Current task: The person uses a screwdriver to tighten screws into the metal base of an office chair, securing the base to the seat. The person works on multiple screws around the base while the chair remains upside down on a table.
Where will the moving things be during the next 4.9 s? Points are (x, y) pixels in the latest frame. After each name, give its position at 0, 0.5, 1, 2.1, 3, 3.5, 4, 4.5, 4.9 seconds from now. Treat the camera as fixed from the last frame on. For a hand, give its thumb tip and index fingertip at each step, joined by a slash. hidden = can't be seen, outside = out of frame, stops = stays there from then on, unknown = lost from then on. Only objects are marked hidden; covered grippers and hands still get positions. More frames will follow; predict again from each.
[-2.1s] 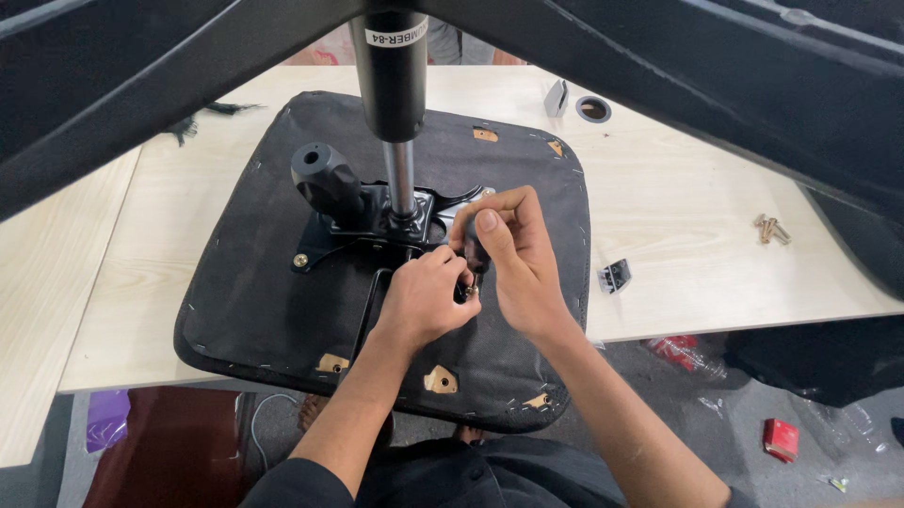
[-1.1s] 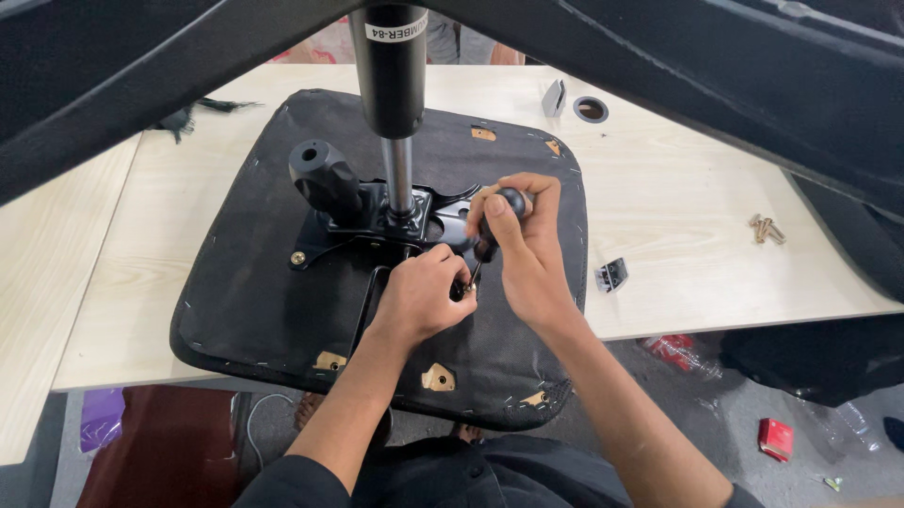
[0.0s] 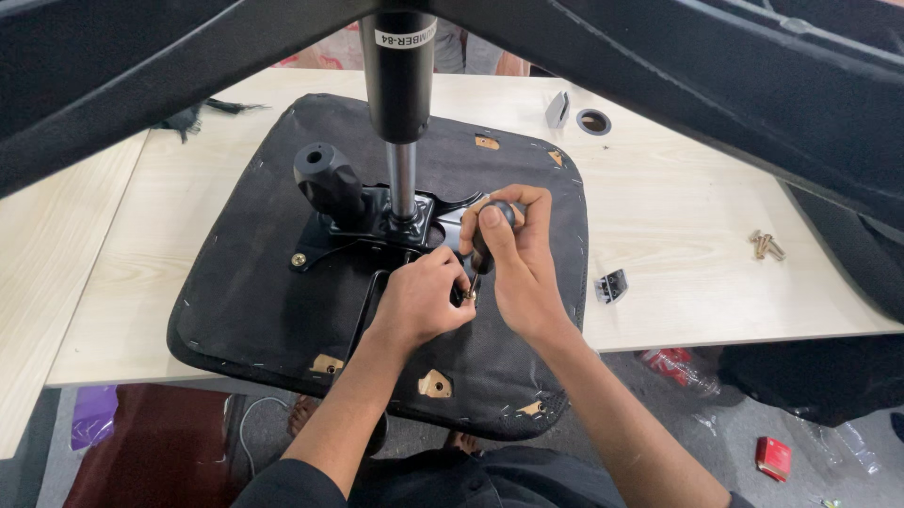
black-handled screwdriver: (483, 254) (480, 254) (477, 253) (475, 249) (477, 250) (473, 252) (494, 253) (518, 268) (494, 296)
right hand: (495, 209)/(489, 200) (488, 215)/(482, 201) (488, 211)/(472, 201) (495, 211)/(461, 209) (493, 210)/(476, 203) (497, 204)/(462, 204) (519, 203)/(512, 197) (490, 270)/(494, 255) (478, 303)/(474, 280)

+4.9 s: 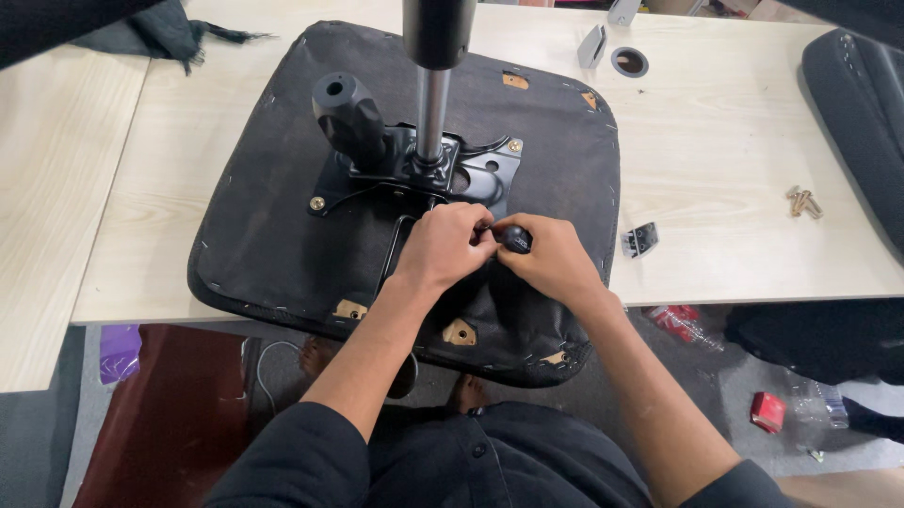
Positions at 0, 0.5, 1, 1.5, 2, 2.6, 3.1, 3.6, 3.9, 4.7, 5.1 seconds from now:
black-handled screwdriver: (518, 241) (524, 231) (529, 224) (469, 227) (382, 272) (425, 277) (390, 255) (271, 220) (257, 214) (242, 205) (255, 193)
black office chair seat with base: (420, 196) (420, 196) (420, 196) (420, 196) (394, 197) (382, 195) (375, 204) (324, 199) stops
brass screw: (482, 233) (492, 223) (487, 229) (407, 217) hidden hidden hidden hidden hidden hidden hidden
brass screw: (316, 205) (316, 205) (316, 205) (316, 205) (316, 205) (316, 205) (316, 205) (316, 205) (310, 246) stops
left hand: (491, 235)/(488, 223) (489, 223)/(499, 215) (479, 220)/(491, 217) (399, 203)/(420, 203) (247, 237)/(203, 232) (272, 272)/(240, 279) (271, 275)/(249, 283) (297, 244)/(309, 229) (299, 251)/(312, 234) (296, 246)/(308, 239) (295, 243)/(307, 237)
right hand: (502, 248)/(498, 225) (494, 234)/(499, 216) (497, 235)/(492, 230) (434, 229)/(446, 214) (359, 282)/(379, 237) (407, 292)/(417, 222) (355, 259)/(373, 232) (291, 150)/(302, 190) (277, 146)/(283, 174) (259, 139)/(260, 174) (278, 136)/(263, 159)

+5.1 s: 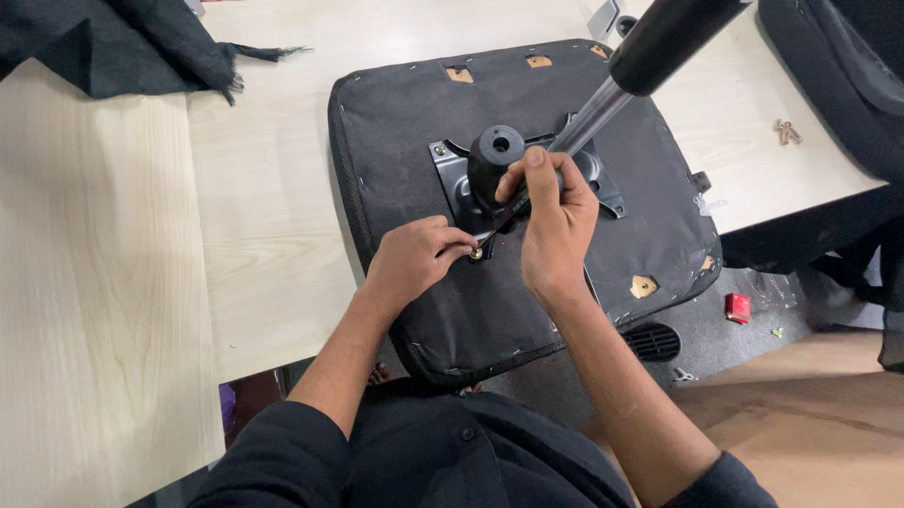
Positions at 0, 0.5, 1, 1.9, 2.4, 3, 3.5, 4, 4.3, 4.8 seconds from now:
black-handled screwdriver: (513, 212) (517, 228) (515, 226) (497, 218) (518, 235) (510, 227) (515, 223) (513, 215) stops
right hand: (539, 156)/(515, 179) (559, 171)/(545, 203) (549, 167)/(551, 189) (502, 172)/(503, 176) (547, 191)/(532, 219) (558, 168)/(513, 191) (566, 169)/(530, 182) (563, 164)/(522, 177) (559, 159)/(536, 171) (550, 163)/(536, 174)

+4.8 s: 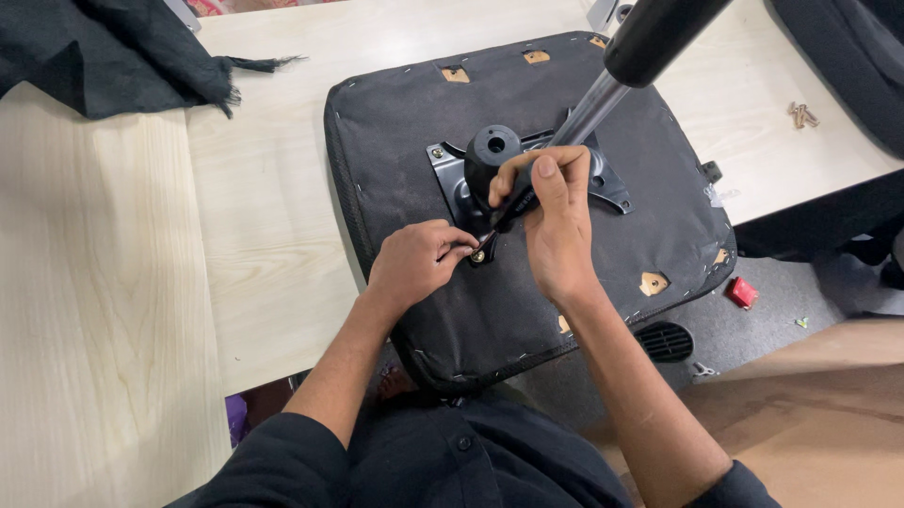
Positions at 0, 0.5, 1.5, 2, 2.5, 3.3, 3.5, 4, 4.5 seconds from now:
right hand: (550, 157)/(535, 169) (534, 161)/(522, 170) (527, 173)/(524, 168) (537, 161)/(536, 156) (538, 160)/(531, 157) (536, 178)/(500, 179) (530, 179)/(494, 182) (554, 174)/(515, 176) (563, 168)/(514, 169)

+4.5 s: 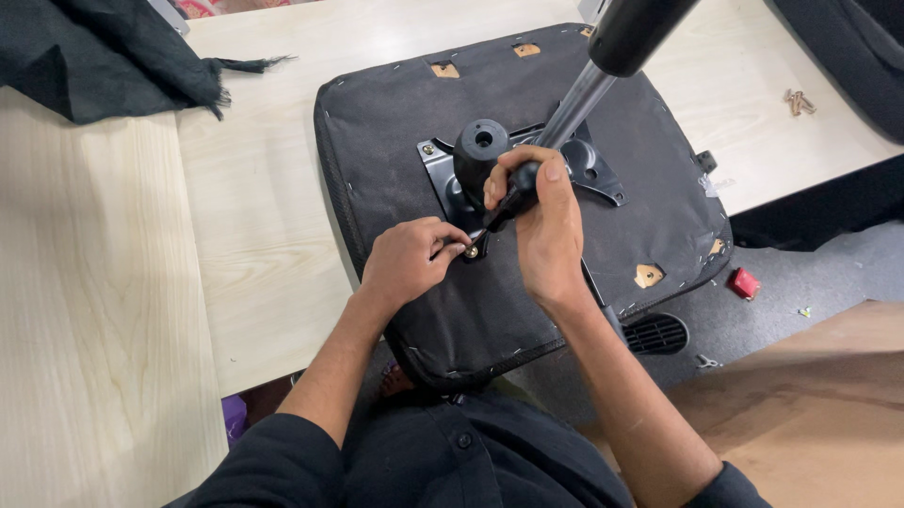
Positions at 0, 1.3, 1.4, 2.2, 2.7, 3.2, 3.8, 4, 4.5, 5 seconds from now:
black-handled screwdriver: (506, 213) (491, 219) (486, 218) (491, 213) stops
right hand: (552, 160)/(504, 163) (514, 177)/(506, 165) (511, 178)/(497, 171) (532, 165)/(490, 166) (533, 163)/(491, 164) (517, 165)/(487, 164) (523, 163)/(485, 169) (516, 172)/(496, 162) (534, 165)/(496, 170) (529, 161)/(492, 163)

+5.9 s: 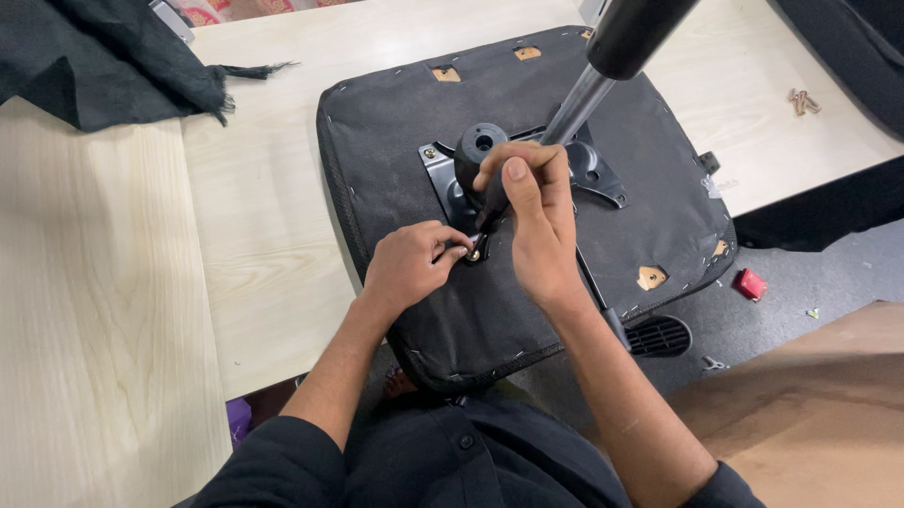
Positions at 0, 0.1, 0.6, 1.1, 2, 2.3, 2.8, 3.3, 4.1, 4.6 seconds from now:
right hand: (519, 161)/(503, 163) (538, 154)/(495, 160) (518, 163)/(499, 164) (512, 163)/(504, 157) (529, 162)/(503, 151) (525, 165)/(491, 169) (526, 160)/(491, 169) (506, 173)/(486, 166) (533, 163)/(507, 154) (534, 168)/(497, 157)

